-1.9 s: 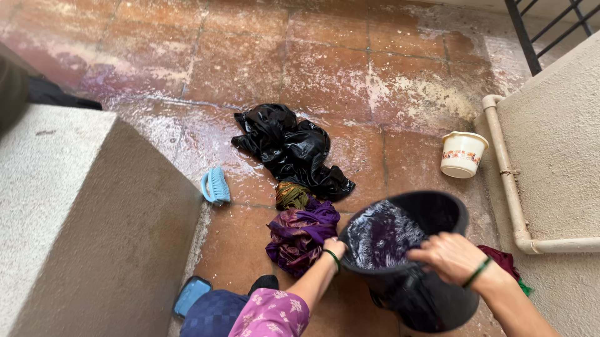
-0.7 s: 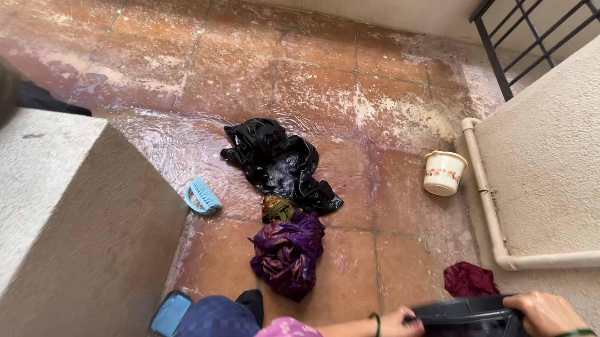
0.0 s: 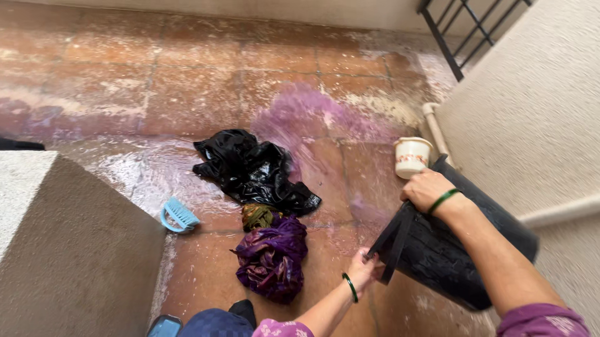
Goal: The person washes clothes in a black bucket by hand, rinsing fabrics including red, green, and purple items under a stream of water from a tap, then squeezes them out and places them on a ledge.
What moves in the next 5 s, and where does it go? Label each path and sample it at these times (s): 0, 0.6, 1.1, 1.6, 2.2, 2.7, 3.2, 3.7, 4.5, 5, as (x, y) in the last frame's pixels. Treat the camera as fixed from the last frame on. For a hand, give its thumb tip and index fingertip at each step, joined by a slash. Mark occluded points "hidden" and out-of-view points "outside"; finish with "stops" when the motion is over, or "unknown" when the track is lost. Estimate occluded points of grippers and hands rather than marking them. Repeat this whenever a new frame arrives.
black plastic bucket: (450, 239) (395, 240) (390, 240) (390, 243) (386, 243) (378, 241) (372, 244) (375, 243) (389, 247) (389, 247)
maroon cloth: (470, 262) (470, 262) (470, 262) (470, 262) (470, 262) (470, 262) (470, 262) (463, 263) outside (527, 214)
left hand: (376, 253)/(374, 253) (367, 276)/(360, 260) (361, 279)/(354, 262) (361, 280)/(353, 262) (360, 287)/(351, 267) (353, 267)/(338, 239) (366, 277)/(360, 271) (369, 277)/(363, 269) (426, 289)/(414, 236) (531, 252)/(521, 223)
right hand: (413, 197)/(412, 201) (453, 279)/(443, 275) outside outside (541, 208)/(557, 211) (393, 219)/(392, 213) (477, 288)/(473, 280) (453, 308)/(460, 301) outside outside

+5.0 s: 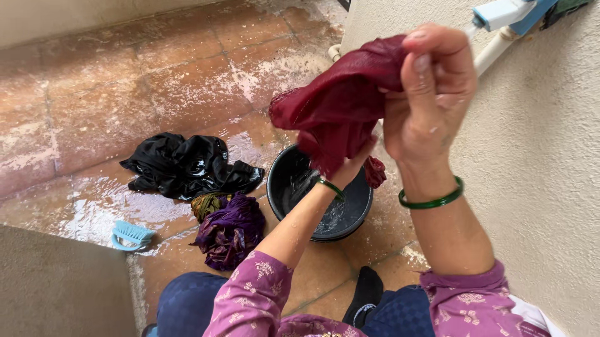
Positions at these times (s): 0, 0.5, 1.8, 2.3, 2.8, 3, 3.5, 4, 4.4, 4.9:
maroon cloth: (336, 105) (322, 178) (308, 191) (305, 192) (317, 193) (315, 194) (296, 113) (313, 182) (290, 137) (301, 177)
left hand: (378, 136)/(370, 119) (291, 192)/(285, 176) (296, 221)/(291, 208) (297, 220)/(292, 208) (299, 222)/(295, 210) (299, 221)/(295, 208) (325, 220)/(312, 181) (322, 193)/(318, 188) (331, 140)/(328, 128) (278, 183)/(266, 162)
right hand: (411, 56)/(412, 51) (357, 179)/(358, 170) (325, 209)/(325, 201) (316, 214)/(317, 212) (318, 234)/(307, 215) (315, 230)/(319, 224) (359, 124)/(366, 117) (325, 215)/(323, 178) (328, 138)/(325, 119) (291, 212)/(284, 200)

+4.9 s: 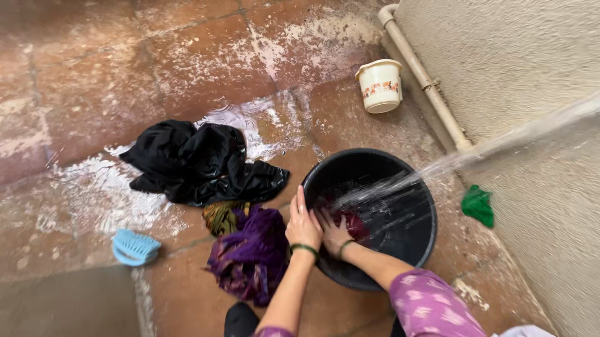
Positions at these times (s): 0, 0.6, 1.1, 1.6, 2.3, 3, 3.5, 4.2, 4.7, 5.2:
maroon cloth: (347, 223) (352, 213) (355, 218) (364, 220) (351, 226) (360, 223) (381, 231) (389, 260) (376, 251) (355, 250)
left hand: (312, 212)/(298, 186) (307, 215)/(297, 187) (308, 213)/(297, 185) (308, 212)/(297, 185) (306, 214)/(297, 186) (310, 211)/(299, 189) (373, 246)/(358, 213) (387, 282)/(403, 240) (362, 245)/(369, 217) (377, 227)/(371, 227)
right hand: (323, 237)/(314, 220) (336, 247)/(332, 237) (369, 202)/(369, 199) (333, 234)/(331, 221) (334, 253)/(328, 244) (328, 233)/(329, 218) (426, 255)/(405, 238) (423, 237)/(384, 225) (405, 238)/(412, 222) (350, 323)/(354, 319)

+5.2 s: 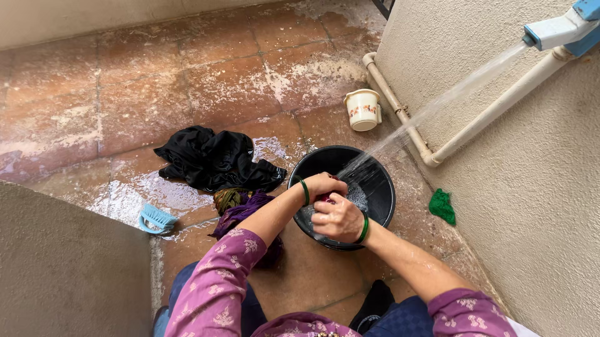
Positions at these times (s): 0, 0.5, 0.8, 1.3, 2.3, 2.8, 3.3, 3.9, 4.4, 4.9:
maroon cloth: (327, 197) (345, 171) (362, 187) (323, 209) hidden hidden (229, 245) (237, 236) (145, 260) outside
left hand: (346, 191)/(342, 193) (338, 185)/(340, 178) (347, 186)/(346, 184) (353, 202)/(361, 200) (339, 218)/(345, 208) (306, 243)/(307, 230) (210, 227)/(215, 229) (217, 259)/(207, 236) (121, 282)/(106, 252) outside
right hand: (319, 230)/(321, 227) (369, 175)/(347, 171) (371, 174)/(370, 169) (318, 234)/(308, 231) (302, 221)/(308, 216) (274, 261)/(271, 255) (233, 266)/(223, 246) (257, 203)/(256, 195) (267, 211)/(267, 197) (268, 224)/(267, 206)

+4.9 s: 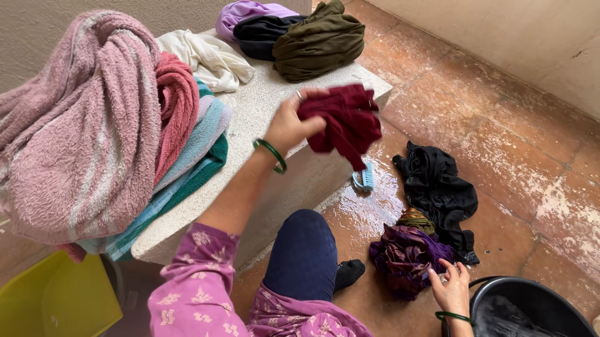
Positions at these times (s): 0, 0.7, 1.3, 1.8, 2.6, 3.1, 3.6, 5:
black plastic bucket: (527, 313) (527, 313) outside (546, 330) (512, 324) (513, 331) (514, 328) outside
maroon cloth: (342, 120) (330, 27) hidden hidden hidden hidden hidden hidden
left hand: (321, 122)/(326, 95) (298, 38)/(290, 26) (436, 155)/(468, 128) (513, 311)/(538, 311) (468, 326)/(480, 330) (463, 330)/(476, 336) (468, 333)/(473, 332) outside/(580, 331)
right hand: (430, 270)/(442, 259) (414, 308)/(426, 291) (462, 319)/(465, 313) outside outside outside outside outside

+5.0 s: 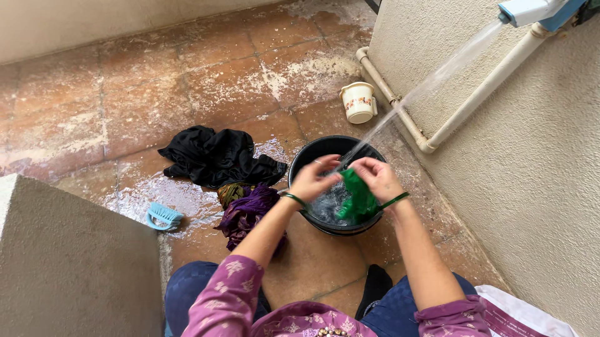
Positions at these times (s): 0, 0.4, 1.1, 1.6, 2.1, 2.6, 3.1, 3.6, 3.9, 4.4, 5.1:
small green cloth: (356, 197) (343, 180) (329, 177) (330, 183) (335, 179) (335, 209) (320, 186) (301, 194) (288, 203) (277, 208) hidden
left hand: (337, 177)/(336, 159) (326, 139)/(327, 143) (325, 205)/(316, 188) (319, 215)/(314, 189) (320, 211)/(314, 184) (320, 214)/(314, 187) (306, 179)/(305, 174) (305, 185)/(299, 183) (284, 188)/(283, 184) (302, 199)/(310, 202) (297, 199)/(301, 194)
right hand: (355, 168)/(351, 168) (366, 190)/(364, 182) (339, 210)/(336, 186) (327, 212)/(326, 203) (368, 194)/(360, 180) (338, 201)/(337, 196) (331, 197)/(325, 185) (327, 187)/(308, 190) (302, 194)/(303, 181) (278, 243)/(276, 239) (304, 180)/(300, 175)

